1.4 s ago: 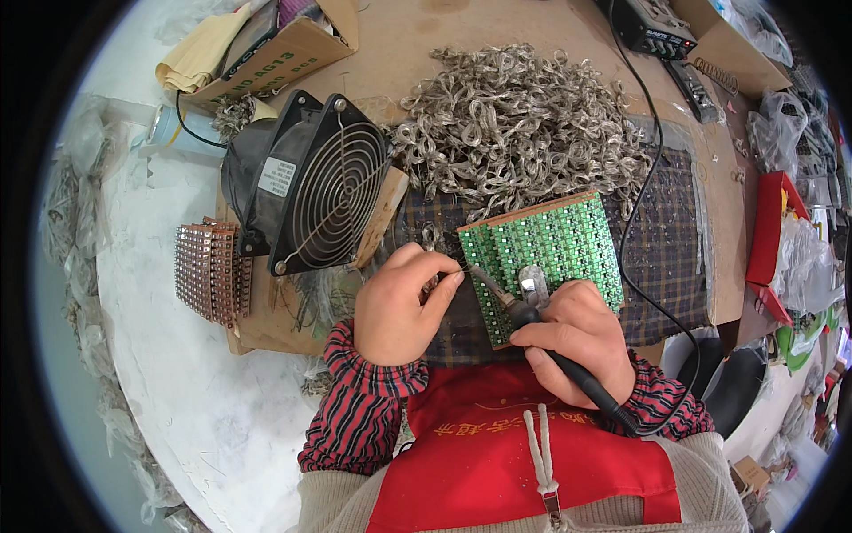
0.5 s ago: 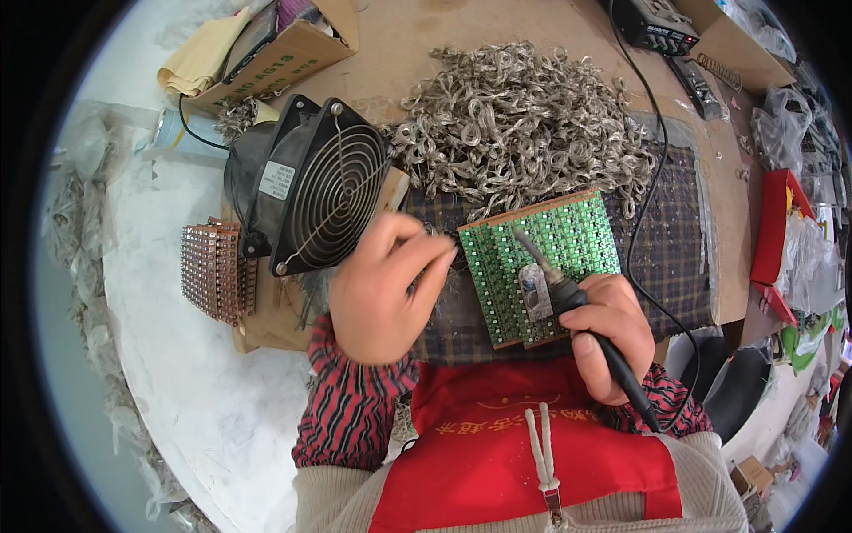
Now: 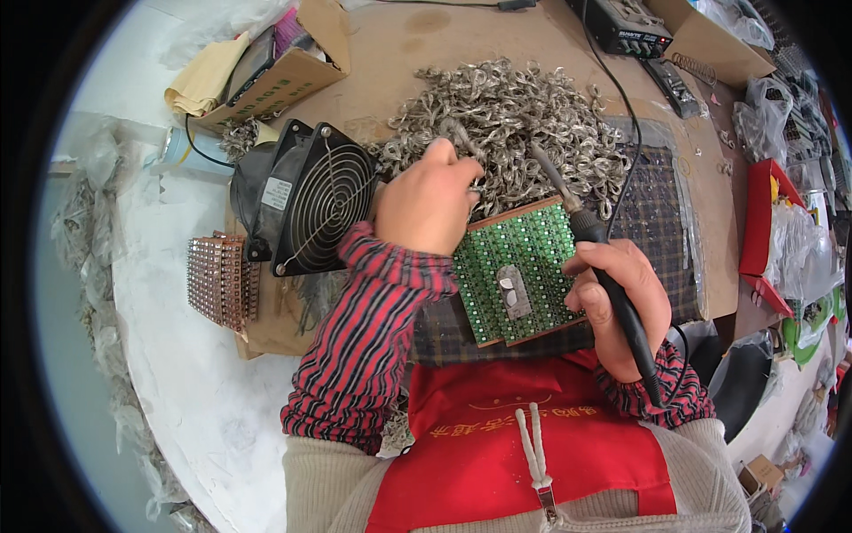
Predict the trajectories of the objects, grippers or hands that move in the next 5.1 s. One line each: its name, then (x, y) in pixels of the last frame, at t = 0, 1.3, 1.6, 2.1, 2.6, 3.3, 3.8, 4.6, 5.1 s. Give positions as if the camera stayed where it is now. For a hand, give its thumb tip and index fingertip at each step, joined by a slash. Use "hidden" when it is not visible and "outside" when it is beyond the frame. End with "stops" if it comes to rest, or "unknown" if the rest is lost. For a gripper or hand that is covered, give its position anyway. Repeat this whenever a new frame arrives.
black soldering iron: (602, 264) (622, 224) (600, 240) (599, 248) (582, 254) (575, 290) (585, 281) (540, 335) (533, 351)
small coiled silver wire bundle: (459, 140) (519, 259) (503, 272) (483, 272) (488, 288) (471, 309) (463, 299) (417, 297) (427, 293)
left hand: (471, 196)/(469, 182) (523, 261)/(519, 252) (525, 285)/(517, 282) (518, 273)/(510, 273) (513, 289)/(504, 284) (501, 314)/(489, 321) (493, 297)/(485, 302) (441, 284)/(434, 290) (447, 281)/(440, 284)
right hand: (570, 291)/(574, 251) (543, 245)/(577, 216) (547, 253)/(566, 230) (537, 264)/(566, 226) (530, 272)/(550, 245) (520, 317)/(541, 285) (531, 299)/(552, 276) (517, 376)/(513, 324) (519, 356)/(508, 342)

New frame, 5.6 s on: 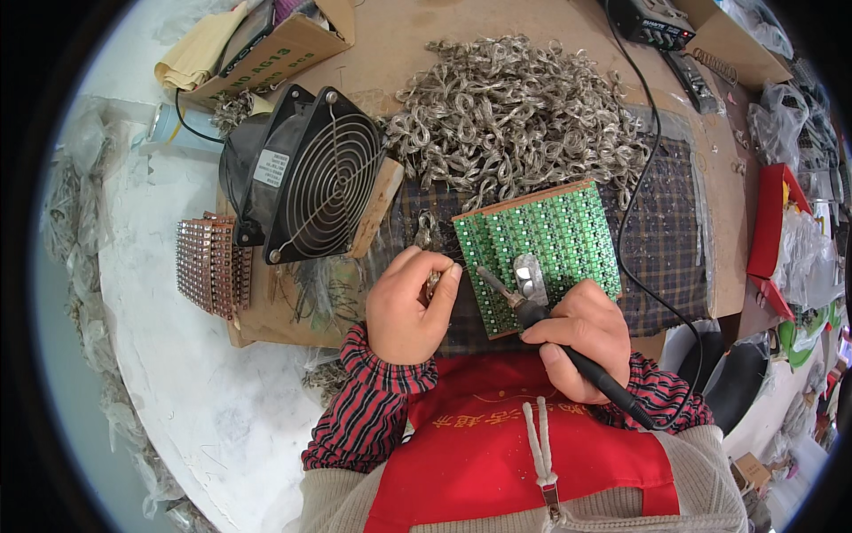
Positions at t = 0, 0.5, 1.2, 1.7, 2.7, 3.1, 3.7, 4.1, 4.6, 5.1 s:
black soldering iron: (549, 343) (550, 340) (553, 338) (575, 334) (622, 180) (648, 210) (639, 244) (635, 249) (622, 279) (595, 288)
small coiled silver wire bundle: hidden hidden hidden hidden (550, 167) (559, 203) (516, 258) (502, 255) (478, 284) (484, 296)
left hand: (455, 269)/(448, 272) (456, 270)/(446, 275) (455, 270)/(447, 274) (446, 278)/(438, 271) (519, 175)/(527, 161) (556, 222)/(546, 214) (540, 260)/(537, 251) (541, 261)/(533, 263) (499, 286)/(492, 292) (518, 304)/(509, 302)

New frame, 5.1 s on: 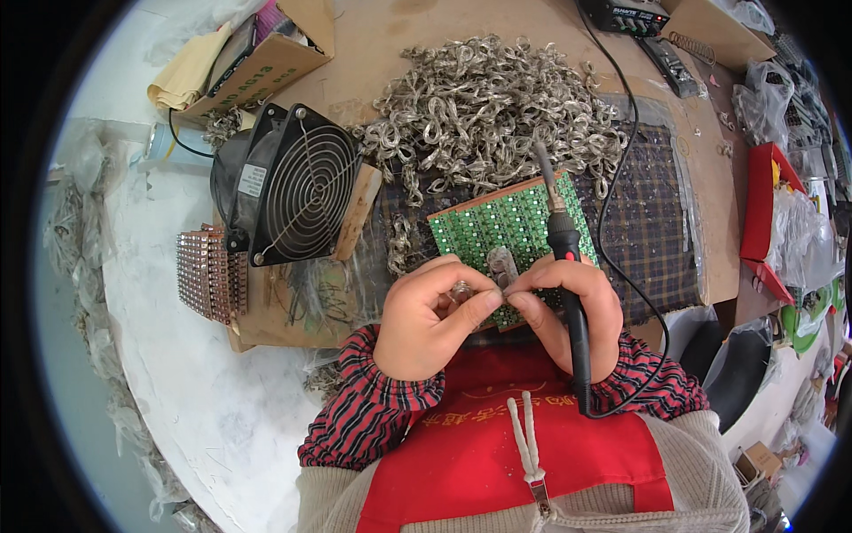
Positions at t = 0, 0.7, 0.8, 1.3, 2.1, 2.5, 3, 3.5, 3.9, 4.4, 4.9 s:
black soldering iron: (570, 277) (581, 272) (583, 269) (564, 275) (544, 340) (534, 345) (535, 342) (531, 343) (543, 336) (536, 335) (531, 336)
small coiled silver wire bundle: (461, 290) (454, 287) (455, 287) (462, 297) (405, 291) (417, 287) (416, 289) (419, 283) (420, 282) (413, 281) (421, 293)
left hand: (495, 297)/(488, 296) (490, 287)/(481, 289) (488, 285)/(479, 290) (498, 303)/(484, 302) (433, 278)/(427, 281) (441, 273)/(432, 277) (441, 275)/(432, 278) (441, 275)/(435, 278) (442, 276)/(433, 277) stops
right hand: (512, 298)/(532, 275) (526, 282)/(540, 256) (528, 281)/(542, 255) (508, 301)/(532, 273) (527, 346)/(514, 332) (523, 345)/(507, 338) (522, 344)/(508, 335) (524, 346)/(507, 338) (531, 341)/(515, 333) (527, 340)/(511, 333) (522, 341)/(507, 331)

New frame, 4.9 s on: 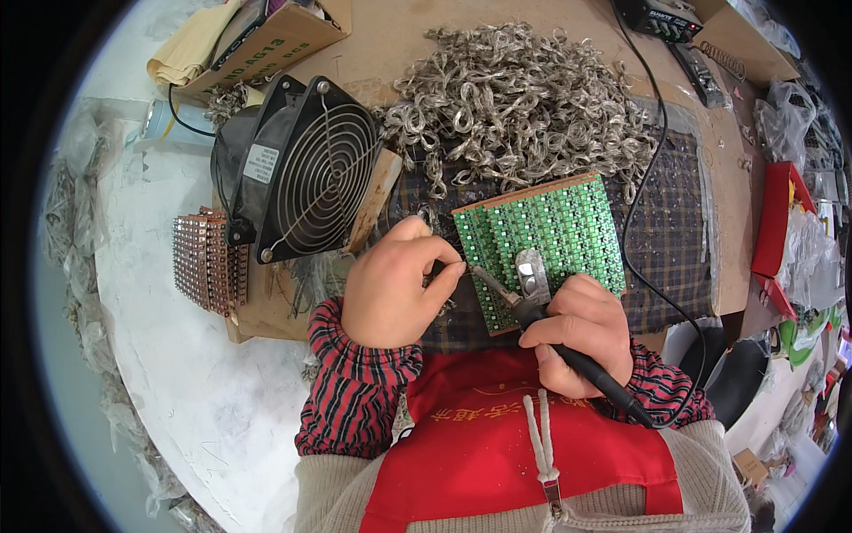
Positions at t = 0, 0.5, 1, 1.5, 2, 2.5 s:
black soldering iron: (554, 342) (561, 339) (569, 338) (616, 302) (538, 155) (557, 80)
small coiled silver wire bundle: hidden hidden hidden hidden (473, 153) (510, 80)
left hand: (456, 271)/(446, 268) (454, 270)/(444, 267) (452, 269)/(447, 263) outside outside outside
right hand: (543, 346)/(531, 337) (547, 343)/(536, 334) (552, 341)/(544, 331) (592, 307)/(589, 287) (511, 163)/(487, 139) (511, 103)/(513, 60)

